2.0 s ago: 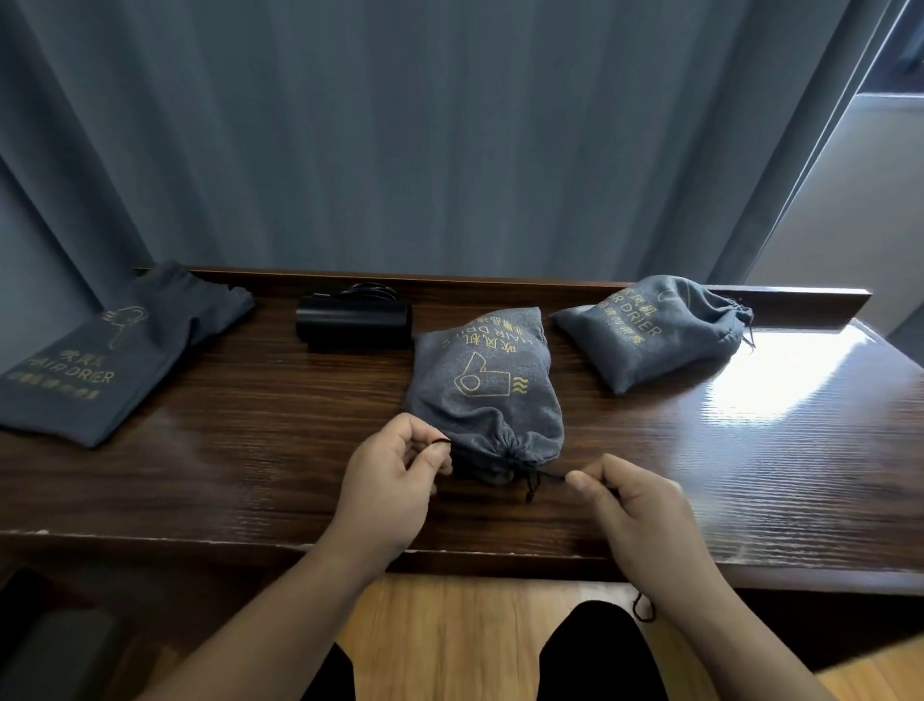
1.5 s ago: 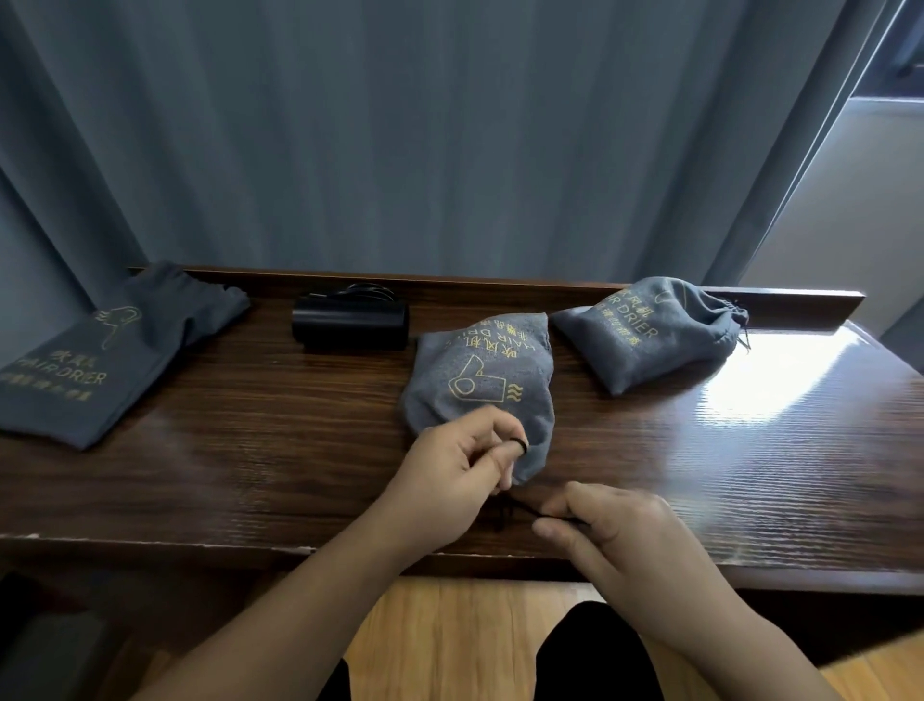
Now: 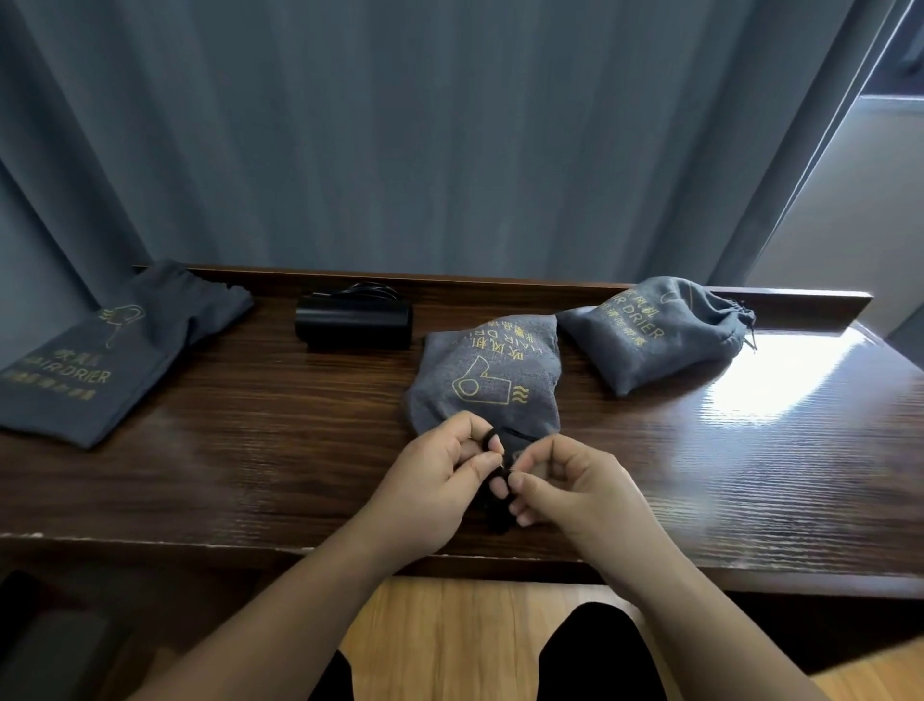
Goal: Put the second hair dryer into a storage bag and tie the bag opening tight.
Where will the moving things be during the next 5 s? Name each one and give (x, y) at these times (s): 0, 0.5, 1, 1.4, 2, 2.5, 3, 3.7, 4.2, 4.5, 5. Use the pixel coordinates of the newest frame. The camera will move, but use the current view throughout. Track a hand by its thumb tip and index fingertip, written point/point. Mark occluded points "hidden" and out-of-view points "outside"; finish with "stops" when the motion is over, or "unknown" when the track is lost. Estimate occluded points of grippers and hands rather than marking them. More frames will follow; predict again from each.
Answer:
gray drawstring hair dryer bag: (485, 387) (485, 389) (486, 388) (486, 390) (486, 391) (486, 393) (488, 394) (557, 395) (606, 409) (679, 444) (733, 414)
left hand: (496, 451)/(500, 456) (497, 466)/(482, 457) (500, 473)/(514, 462) (516, 506)/(502, 485) (497, 473)/(497, 474) (436, 469)/(416, 491) (434, 460)/(437, 483) (440, 382)/(483, 415) (499, 424)/(495, 384) (507, 424)/(505, 389) (507, 419)/(506, 389)
right hand: (510, 480)/(514, 478) (508, 479)/(512, 489) (507, 480)/(510, 492) (505, 469)/(508, 475) (507, 472)/(508, 484) (531, 480)/(538, 489) (545, 478)/(555, 494) (479, 406)/(521, 354) (564, 450)/(546, 366) (657, 497)/(644, 416) (681, 442)/(724, 398)

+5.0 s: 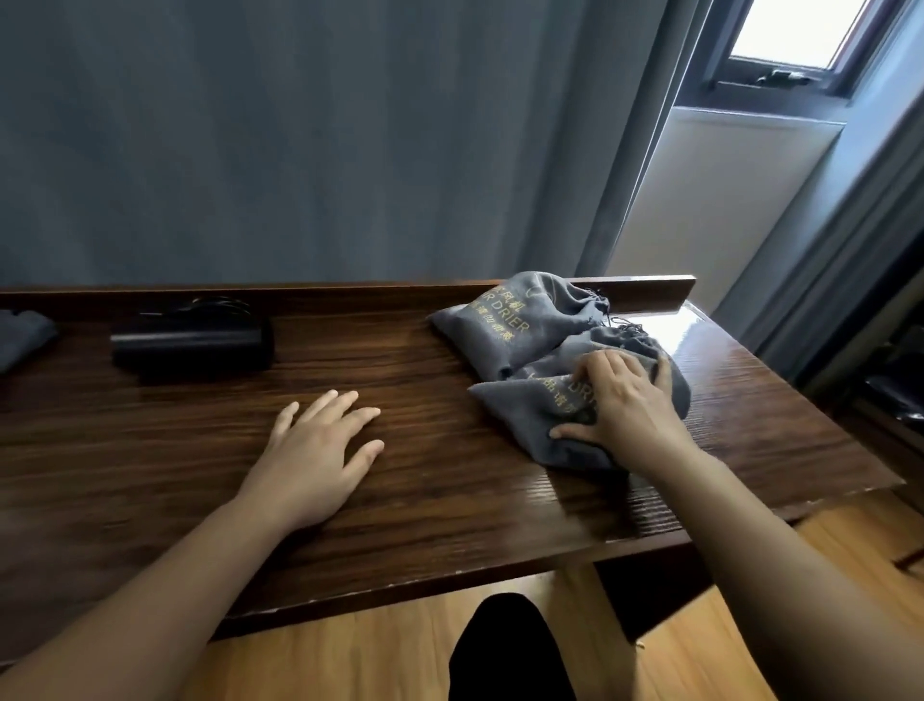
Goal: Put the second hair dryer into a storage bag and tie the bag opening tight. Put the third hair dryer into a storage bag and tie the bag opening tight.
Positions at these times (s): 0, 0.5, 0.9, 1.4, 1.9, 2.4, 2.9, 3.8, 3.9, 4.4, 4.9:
gray drawstring hair dryer bag: (585, 400) (597, 367) (576, 384) stops
black folded hair dryer: (192, 341) (192, 341) (192, 341) (229, 343) (348, 401) (339, 403) (361, 406) (466, 409) stops
gray drawstring hair dryer bag: (17, 338) (17, 338) (17, 338) (17, 338) (17, 338) outside (26, 404) (149, 418) (150, 415) (141, 410) (122, 426)
left hand: (378, 434)/(378, 400) (357, 416)/(358, 383) (234, 371)/(213, 289) (240, 373)/(239, 293) (349, 449)/(339, 317) (36, 379)/outside (199, 438)/(182, 408) (282, 484)/(261, 441) (237, 490)/(256, 446) (110, 480)/(135, 422) (147, 487)/(143, 439)
right hand: (548, 432)/(581, 384) (544, 376)/(553, 352) (340, 428)/(353, 365) (354, 404)/(376, 343) (315, 438)/(325, 324) (318, 443)/(319, 349) (334, 443)/(333, 352) (318, 443)/(289, 413) (286, 464)/(249, 444) (253, 419)/(256, 422) (250, 456)/(231, 453)

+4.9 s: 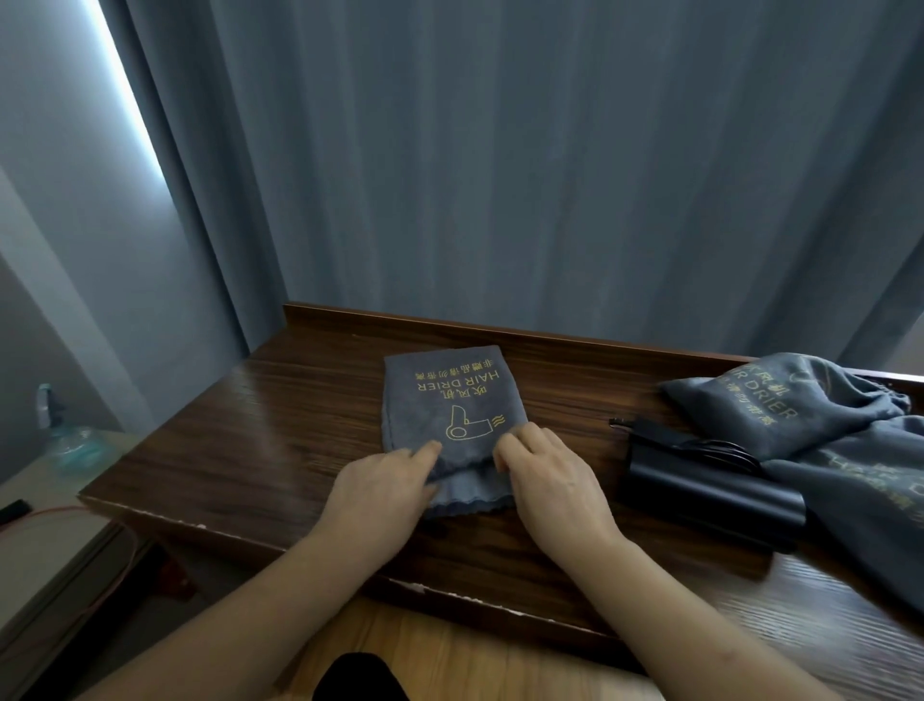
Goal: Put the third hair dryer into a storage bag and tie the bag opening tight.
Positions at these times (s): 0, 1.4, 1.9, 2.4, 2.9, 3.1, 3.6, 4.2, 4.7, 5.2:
black folded hair dryer: (713, 489) (697, 481) (609, 477) (597, 490) (595, 487) (594, 484) (597, 471) (597, 474) (603, 459) (541, 476)
gray drawstring hair dryer bag: (453, 425) (484, 424) (408, 407) (409, 414) (409, 414) (409, 414) (409, 414) (403, 404) (408, 408) (421, 405)
left hand: (441, 475)/(441, 437) (506, 491)/(526, 448) (451, 459)/(453, 419) (554, 489)/(542, 438) (598, 484)/(552, 416) (596, 484)/(552, 417) (589, 478)/(546, 422) (444, 458)/(436, 445) (437, 407)/(439, 417) (458, 406)/(467, 411)
right hand: (514, 473)/(501, 466) (688, 498)/(701, 421) (608, 476)/(623, 408) (620, 427)/(622, 444) (619, 433)/(603, 441) (617, 432)/(603, 444) (597, 558)/(615, 412) (588, 553)/(622, 433) (636, 527)/(631, 429) (603, 518)/(562, 437)

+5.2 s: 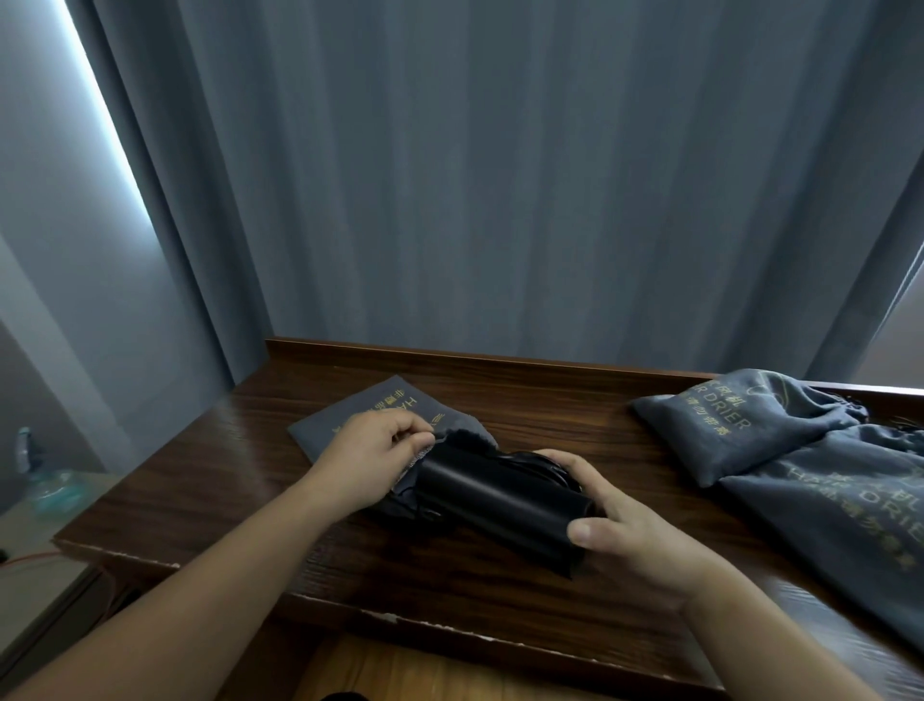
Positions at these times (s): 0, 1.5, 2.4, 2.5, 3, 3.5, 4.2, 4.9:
black folded hair dryer: (505, 499) (496, 512) (500, 477) (500, 473) hidden hidden hidden hidden
gray drawstring hair dryer bag: (390, 434) (447, 451) (514, 438) (516, 435) (525, 387) (527, 366) (534, 480) (515, 434)
left hand: (429, 433)/(438, 437) (502, 525)/(500, 460) (447, 480)/(462, 432) (450, 446)/(466, 411) (460, 283)/(466, 276) (459, 281)/(472, 274) (453, 548)/(464, 543) (466, 518)/(468, 442)
right hand: (558, 536)/(524, 460) (544, 504)/(549, 428) (578, 488)/(577, 483) (588, 455)/(583, 446) (629, 289)/(609, 280) (606, 284)/(589, 283) (591, 553)/(544, 502) (555, 544)/(569, 454)

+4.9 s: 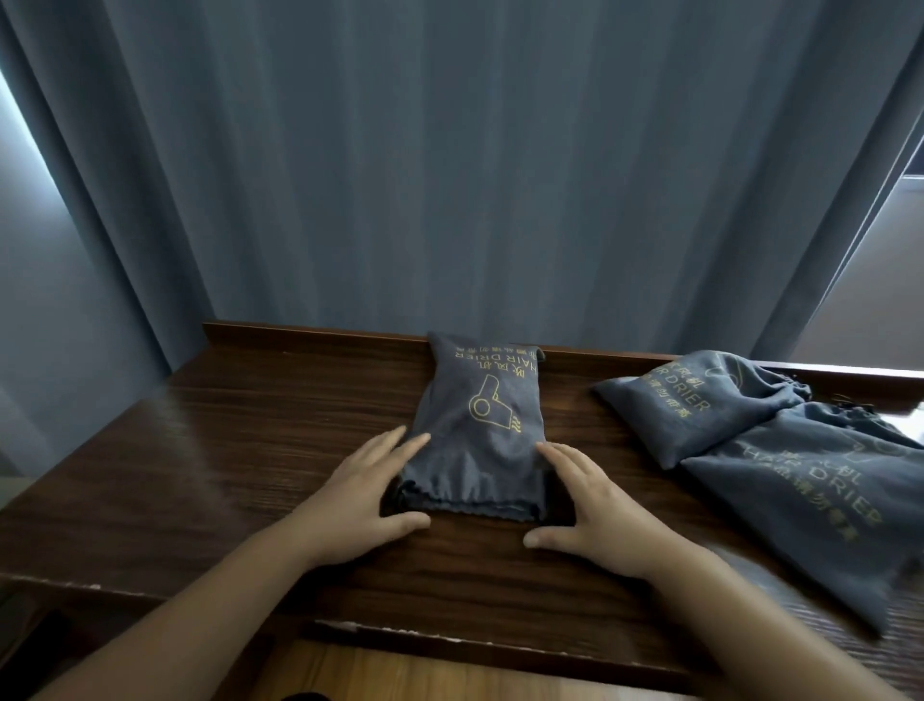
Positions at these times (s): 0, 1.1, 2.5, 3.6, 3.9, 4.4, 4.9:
gray drawstring hair dryer bag: (481, 425) (479, 429) (486, 420) (484, 422) (485, 424) (486, 425) (486, 447)
left hand: (429, 514)/(431, 433) (377, 503)/(365, 507) (434, 518)/(409, 479) (443, 489)/(426, 511) (458, 515)/(450, 517) (470, 495)/(480, 503) (484, 553)/(487, 575)
right hand: (522, 538)/(535, 442) (568, 521)/(582, 525) (533, 530)/(553, 491) (526, 492)/(542, 510) (529, 504)/(551, 541) (520, 531)/(517, 520) (513, 587)/(505, 561)

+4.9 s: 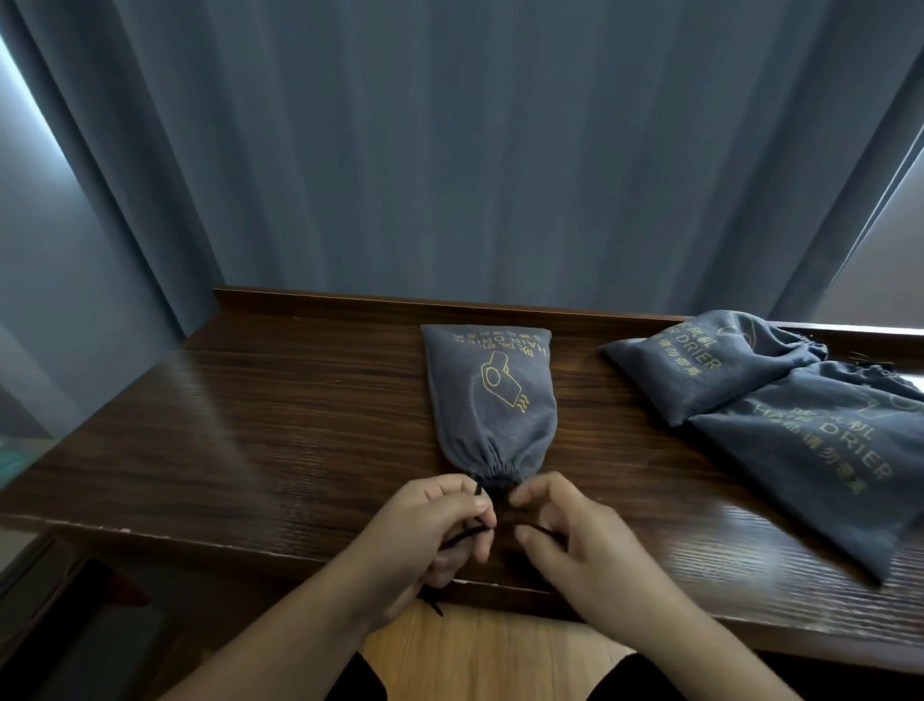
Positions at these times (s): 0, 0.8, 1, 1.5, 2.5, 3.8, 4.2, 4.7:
gray drawstring hair dryer bag: (491, 399) (491, 425) (489, 422) (489, 425) stops
left hand: (488, 499)/(491, 519) (472, 533)/(486, 561) (472, 526)/(488, 551) (469, 523)/(489, 550) (464, 511)/(483, 527) (458, 500)/(479, 513) (456, 496)/(457, 534) (477, 536)/(463, 552)
right hand: (517, 531)/(509, 506) (523, 515)/(497, 516) (516, 546)/(483, 535) (497, 605)/(505, 556) (603, 535)/(558, 534) (530, 576)/(535, 606) (643, 471)/(627, 491) (526, 566)/(555, 560)

